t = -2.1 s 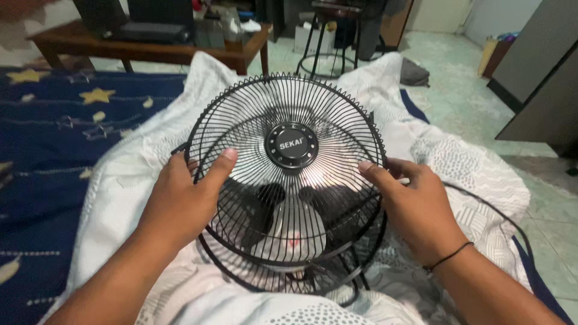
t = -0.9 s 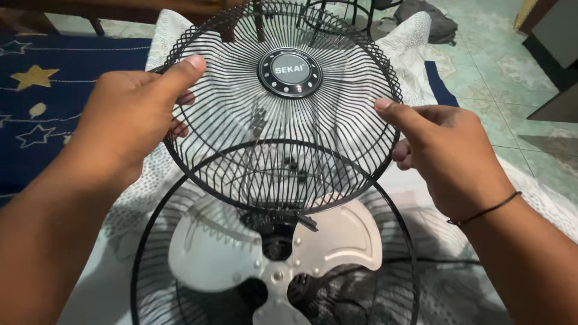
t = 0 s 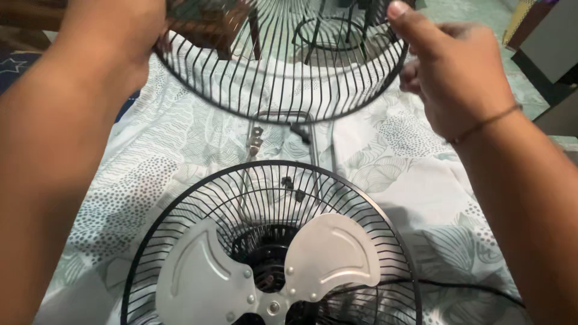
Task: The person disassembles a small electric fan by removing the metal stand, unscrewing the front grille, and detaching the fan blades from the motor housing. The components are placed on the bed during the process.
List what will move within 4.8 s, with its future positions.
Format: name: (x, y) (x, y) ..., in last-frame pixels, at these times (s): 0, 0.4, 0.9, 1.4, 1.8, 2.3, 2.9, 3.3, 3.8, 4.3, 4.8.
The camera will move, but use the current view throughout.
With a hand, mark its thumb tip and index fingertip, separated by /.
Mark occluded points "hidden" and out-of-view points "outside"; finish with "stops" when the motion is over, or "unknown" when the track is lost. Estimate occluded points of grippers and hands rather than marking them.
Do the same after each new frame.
black front grille with SEKAI badge: (282, 41) (290, 81) (291, 147) (284, 154) (277, 161) stops
black fan motor body with rear grille: (271, 275) (271, 275) (271, 275) (271, 275) (273, 257) (270, 247) (258, 249) (250, 227) (251, 230) (260, 246) (293, 283)
silver three-blade fan propeller: (273, 305) (273, 305) (273, 305) (273, 305) (266, 311) outside (242, 321) (236, 242) (238, 252) (249, 305) outside
black-handled screwdriver: hidden hidden hidden hidden hidden hidden hidden hidden (424, 212) (418, 270) outside
left hand: outside/(175, 1) (228, 61)/(224, 75) (235, 138)/(226, 165) (234, 137)/(214, 173) (154, 201)/(177, 222) (134, 247)/(154, 238) (123, 258)/(141, 255) (118, 262)/(137, 254) (125, 256)/(130, 240) (147, 243)/(154, 230) (240, 307)/(221, 258)
right hand: (401, 13)/(399, 44) (354, 92)/(357, 105) (349, 147)/(361, 164) (353, 151)/(378, 170) (383, 196)/(375, 225) (397, 293)/(383, 263) (396, 287)/(362, 288) (312, 275)/(306, 269) (408, 214)/(408, 223) (379, 269)/(385, 263) outside

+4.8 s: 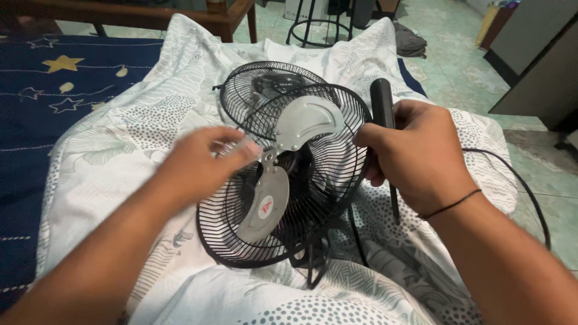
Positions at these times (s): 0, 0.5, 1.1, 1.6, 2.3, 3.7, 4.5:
black fan motor body with rear grille: (289, 176) (290, 177) (292, 177) (292, 184) (297, 175) (301, 176) (304, 175)
silver three-blade fan propeller: (270, 155) (268, 158) (273, 158) (278, 160) (283, 154) (292, 156) (288, 156)
black-handled screwdriver: (387, 140) (388, 144) (392, 147) (399, 157) (385, 122) (394, 136) (404, 148)
left hand: (254, 152)/(238, 140) (294, 207)/(249, 150) (284, 182)/(257, 171) (268, 193)/(270, 164) (281, 164)/(264, 172) (294, 154)/(272, 182) (289, 153)/(276, 157)
right hand: (358, 132)/(367, 138) (360, 130)/(366, 139) (362, 132)/(370, 138) (373, 145)/(379, 147) (356, 111)/(364, 116) (366, 122)/(372, 128) (386, 109)/(390, 132)

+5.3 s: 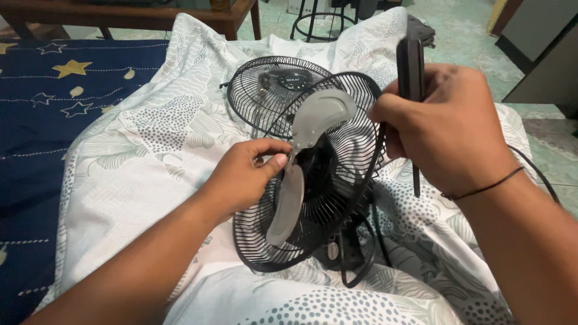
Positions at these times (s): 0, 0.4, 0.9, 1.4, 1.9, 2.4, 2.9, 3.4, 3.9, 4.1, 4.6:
black-handled screwdriver: (413, 108) (408, 100) (412, 110) (414, 112) (461, 81) (473, 89) (439, 87) (359, 156) (343, 160) stops
left hand: (286, 158)/(292, 150) (289, 162)/(299, 152) (287, 165)/(289, 168) (289, 160)/(287, 181) (291, 161)/(283, 163) (290, 161)/(293, 160) (289, 161)/(296, 157) stops
right hand: (373, 104)/(385, 111) (364, 98)/(376, 105) (367, 101)/(383, 112) (369, 102)/(384, 110) (450, 42)/(438, 49) (494, 43)/(498, 47) (444, 75)/(438, 86) (351, 171)/(361, 146) (334, 176)/(340, 152) stops

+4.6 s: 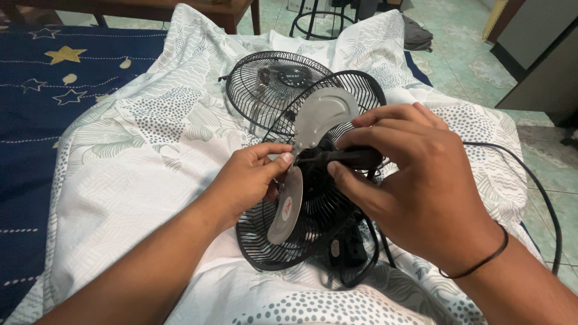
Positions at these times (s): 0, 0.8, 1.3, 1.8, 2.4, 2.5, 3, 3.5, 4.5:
silver three-blade fan propeller: (295, 153) (298, 156) (296, 155) (295, 156) (293, 157) (293, 157) (292, 154) (290, 155) (266, 133)
black-handled screwdriver: (345, 158) (339, 161) (329, 153) (340, 143) (341, 141) (344, 134) (341, 131) (339, 141) (451, 137)
left hand: (291, 157)/(297, 154) (291, 157)/(301, 157) (289, 156)/(298, 155) (286, 156)/(297, 155) (283, 157)/(290, 164) (283, 159)/(290, 161) (283, 157)/(293, 159) (281, 151)/(285, 161) (257, 133)/(263, 139)
right hand: (335, 174)/(343, 149) (334, 175)/(329, 158) (345, 150)/(342, 142) (338, 155)/(335, 121) (349, 145)/(370, 118) (348, 135)/(368, 104) (352, 135)/(362, 103) (340, 135)/(353, 90) (469, 61)/(453, 55)

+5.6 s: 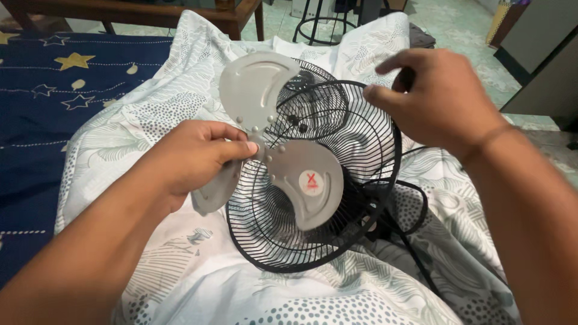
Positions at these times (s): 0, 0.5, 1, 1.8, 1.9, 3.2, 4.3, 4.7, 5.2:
black fan motor body with rear grille: (314, 179) (309, 190) (309, 190) (309, 190) (309, 190) (309, 190) (265, 164) (271, 167) (275, 162)
silver three-blade fan propeller: (257, 144) (253, 131) (265, 91) (255, 53) (254, 51) (278, 84) stops
black-handled screwdriver: (404, 83) (391, 167) (402, 119) (360, 70) (358, 68) (365, 92) (389, 159) (400, 191) (418, 184)
left hand: (253, 147)/(253, 154) (252, 131)/(248, 139) (217, 115)/(215, 120) (213, 71)/(206, 67) (212, 69)/(206, 65) (221, 72)/(201, 75) (201, 121)/(181, 104) (209, 100)/(212, 85) (222, 118)/(210, 84)
right hand: (363, 92)/(379, 75) (321, 148)/(331, 161) (353, 93)/(353, 96) (313, 60)/(315, 60) (313, 58)/(314, 59) (324, 70)/(331, 78) (353, 146)/(337, 136) (359, 151)/(369, 153) (398, 136)/(398, 126)

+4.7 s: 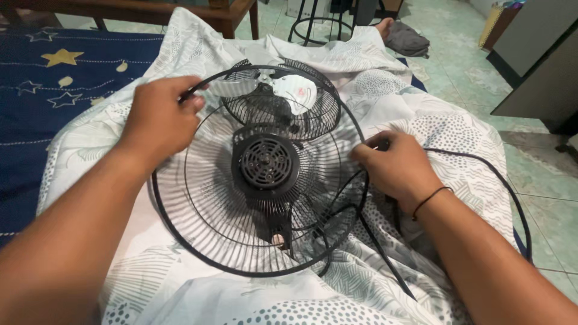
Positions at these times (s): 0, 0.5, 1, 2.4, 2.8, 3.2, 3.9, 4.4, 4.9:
black fan motor body with rear grille: (266, 165) (268, 163) (268, 163) (283, 163) (278, 163) stops
black-handled screwdriver: (394, 194) (412, 187) (403, 132) (352, 119) (322, 113) (311, 115) (306, 101) (310, 101) (302, 103)
left hand: (201, 98)/(205, 82) (214, 118)/(202, 83) (269, 209)/(259, 134) (286, 196)/(266, 143) (279, 196)/(261, 146) (282, 198)/(266, 144) (281, 197)/(270, 141) (281, 196)/(268, 145) (269, 187)/(258, 149)
right hand: (353, 153)/(363, 155) (393, 139)/(394, 128) (411, 109)/(408, 96) (368, 107)/(373, 99) (324, 110)/(339, 95) (311, 112)/(323, 98) (297, 93)/(328, 97) (308, 93)/(322, 87) (296, 104)/(304, 90)

